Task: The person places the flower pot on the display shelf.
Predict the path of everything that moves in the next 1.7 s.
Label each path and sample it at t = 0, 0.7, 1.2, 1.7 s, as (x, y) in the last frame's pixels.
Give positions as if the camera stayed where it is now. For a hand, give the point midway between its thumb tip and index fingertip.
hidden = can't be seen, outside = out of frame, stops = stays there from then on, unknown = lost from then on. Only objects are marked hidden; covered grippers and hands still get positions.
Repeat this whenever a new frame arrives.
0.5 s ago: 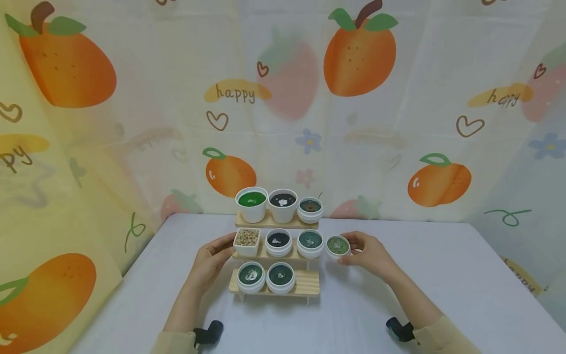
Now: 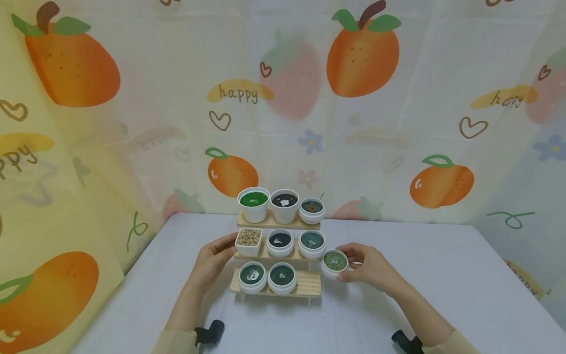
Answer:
small round white flower pot with light green top: (334, 263) (321, 278) (313, 277) (312, 277)
right hand: (330, 263) (318, 278) (310, 278) (309, 278)

